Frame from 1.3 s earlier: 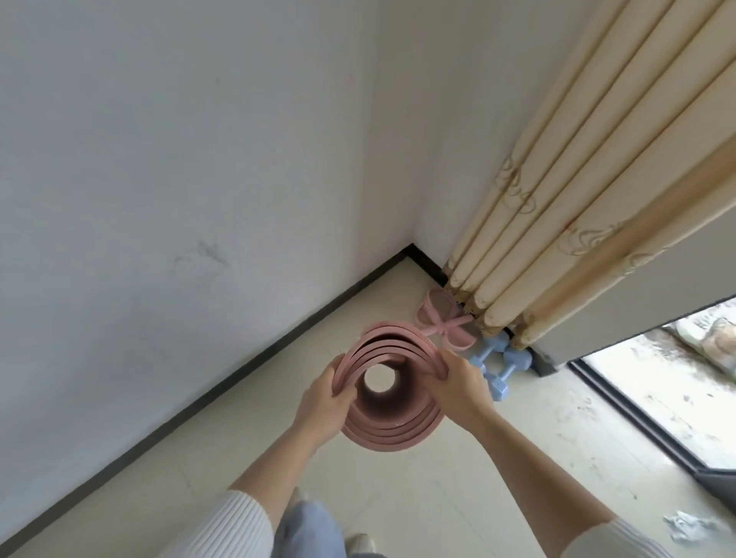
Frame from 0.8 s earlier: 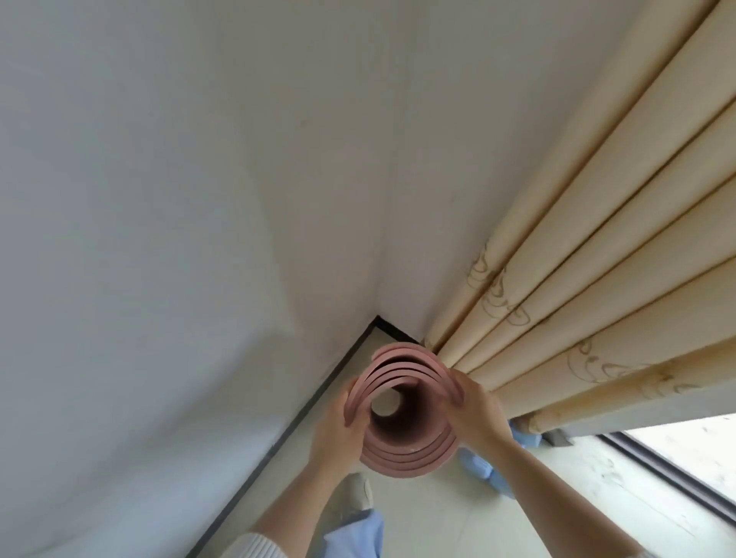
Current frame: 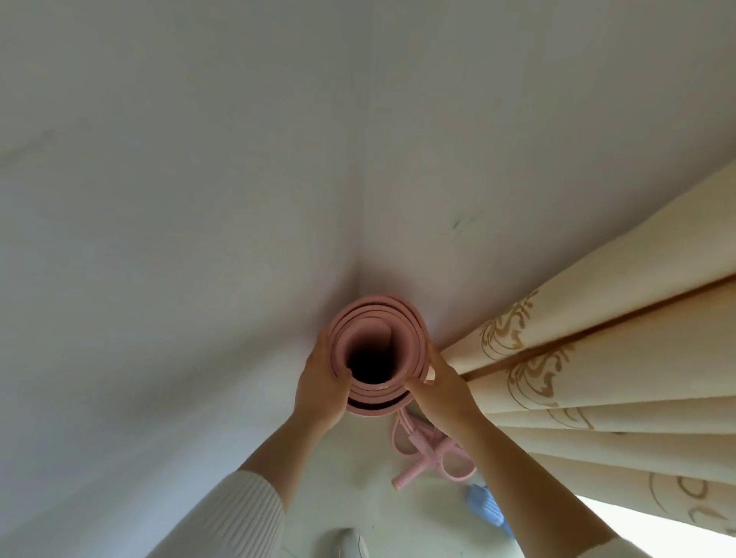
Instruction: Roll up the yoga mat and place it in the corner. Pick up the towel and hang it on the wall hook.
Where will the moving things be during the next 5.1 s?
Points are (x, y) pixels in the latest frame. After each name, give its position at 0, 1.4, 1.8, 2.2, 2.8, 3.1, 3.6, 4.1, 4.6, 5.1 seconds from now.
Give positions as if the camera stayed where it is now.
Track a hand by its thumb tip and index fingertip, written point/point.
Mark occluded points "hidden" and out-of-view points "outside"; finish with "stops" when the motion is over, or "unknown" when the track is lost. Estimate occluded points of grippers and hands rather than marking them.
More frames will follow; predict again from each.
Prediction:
rolled pink yoga mat: (377, 357) (375, 336) stops

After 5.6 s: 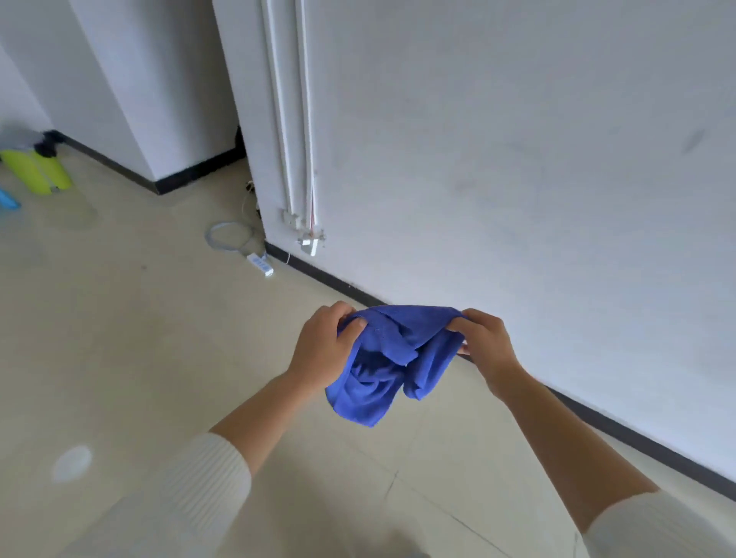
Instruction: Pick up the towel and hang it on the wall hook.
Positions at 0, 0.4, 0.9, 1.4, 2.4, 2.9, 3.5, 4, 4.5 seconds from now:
blue towel: (391, 354) (658, 377) outside outside hidden hidden hidden hidden hidden
left hand: (358, 320)/(355, 328) (650, 297)/(638, 314) outside unknown
right hand: (448, 326)/(450, 336) outside outside unknown

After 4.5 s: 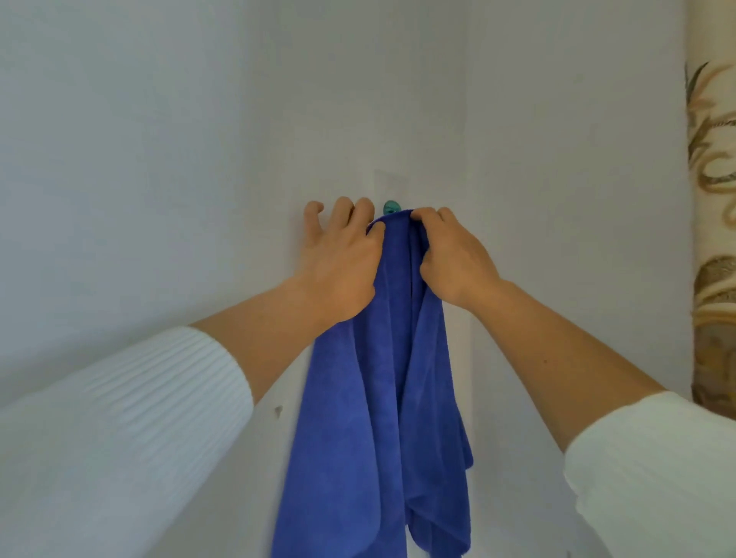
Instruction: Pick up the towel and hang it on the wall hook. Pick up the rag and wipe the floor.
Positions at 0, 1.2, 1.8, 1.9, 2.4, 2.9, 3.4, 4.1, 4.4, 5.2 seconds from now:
blue towel: (379, 397) (412, 464) outside outside hidden hidden hidden hidden hidden hidden
left hand: (350, 269)/(369, 239) (366, 492)/(370, 437) unknown
right hand: (432, 251)/(413, 216) (467, 452)/(469, 460) outside unknown

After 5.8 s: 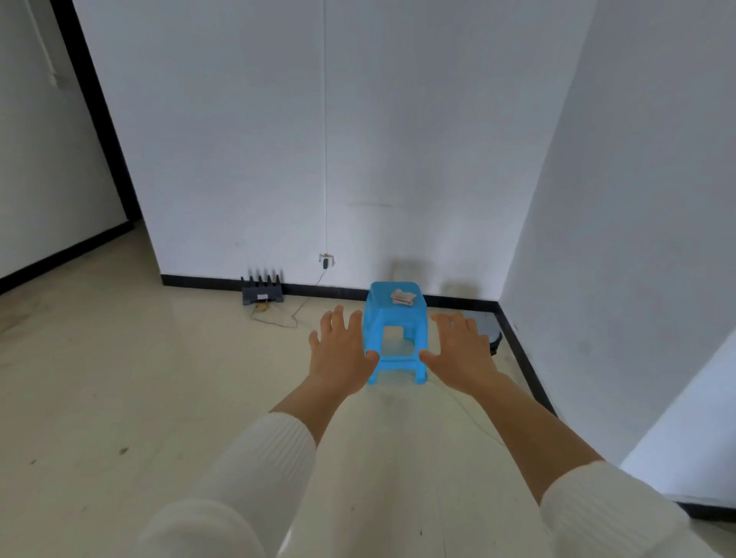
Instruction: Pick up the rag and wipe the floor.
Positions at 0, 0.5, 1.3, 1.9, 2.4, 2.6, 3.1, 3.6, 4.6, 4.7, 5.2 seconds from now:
small gray rag: (403, 297) (403, 297) (403, 297) (403, 297) (398, 280) (391, 270) (346, 280) (244, 490) hidden hidden hidden
left hand: (372, 348)/(356, 310) (394, 262)/(383, 247) (396, 261)/(390, 257) (392, 300)/(383, 299) (384, 295)/(379, 288) (378, 281)/(369, 276) (334, 300)/(316, 299) outside unknown
right hand: (422, 347)/(435, 312) (420, 263)/(428, 250) (417, 259)/(420, 257) (407, 296)/(413, 293) (400, 279)/(404, 277) (394, 269)/(397, 266) (340, 271)/(348, 269) (223, 480)/(234, 458) unknown

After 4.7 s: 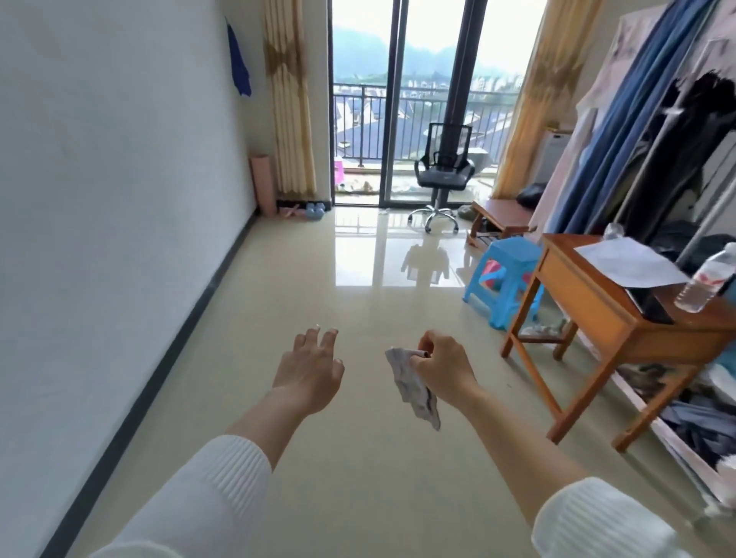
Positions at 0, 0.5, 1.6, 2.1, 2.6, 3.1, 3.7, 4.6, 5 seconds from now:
small gray rag: (413, 385) (371, 242) (342, 164) (329, 158) (309, 171) (301, 219) (288, 256) (264, 251) (276, 261)
left hand: (338, 356)/(332, 326) (330, 230)/(325, 218) (320, 164)/(313, 162) (312, 163)/(305, 164) (299, 179)/(291, 182) (295, 230)/(289, 233) (286, 266)/(279, 268) (278, 269)/(270, 272) (278, 269)/(270, 272)
right hand: (420, 356)/(421, 358) (375, 225)/(375, 225) (342, 157)/(342, 157) (322, 153)/(327, 155) (304, 168)/(308, 168) (298, 217)/(300, 216) (291, 252)/(286, 251) (264, 253)/(259, 252) (280, 262)/(275, 264)

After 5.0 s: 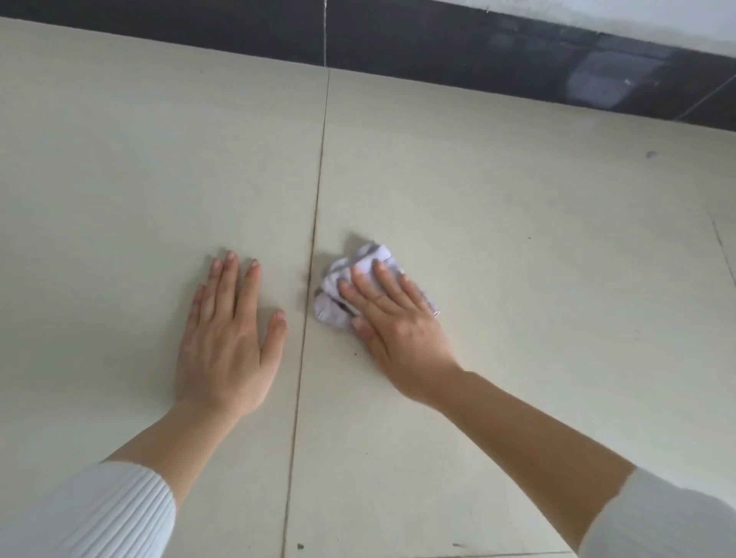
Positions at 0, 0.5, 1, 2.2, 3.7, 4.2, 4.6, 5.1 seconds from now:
small gray rag: (368, 288) (465, 179) (402, 256) (477, 388) (412, 352) (127, 502) (396, 287) (434, 194)
left hand: (276, 312)/(247, 266) (275, 312)/(247, 265) (255, 308)/(249, 267) (206, 544)/(195, 463) (113, 540)/(66, 458) outside/(37, 458) (69, 450)/(49, 393) (146, 318)/(125, 274)
right hand: (360, 317)/(345, 284) (458, 184)/(458, 156) (404, 290)/(395, 267) (463, 417)/(457, 375) (396, 375)/(399, 332) (153, 556)/(135, 507) (397, 315)/(396, 276) (425, 214)/(435, 187)

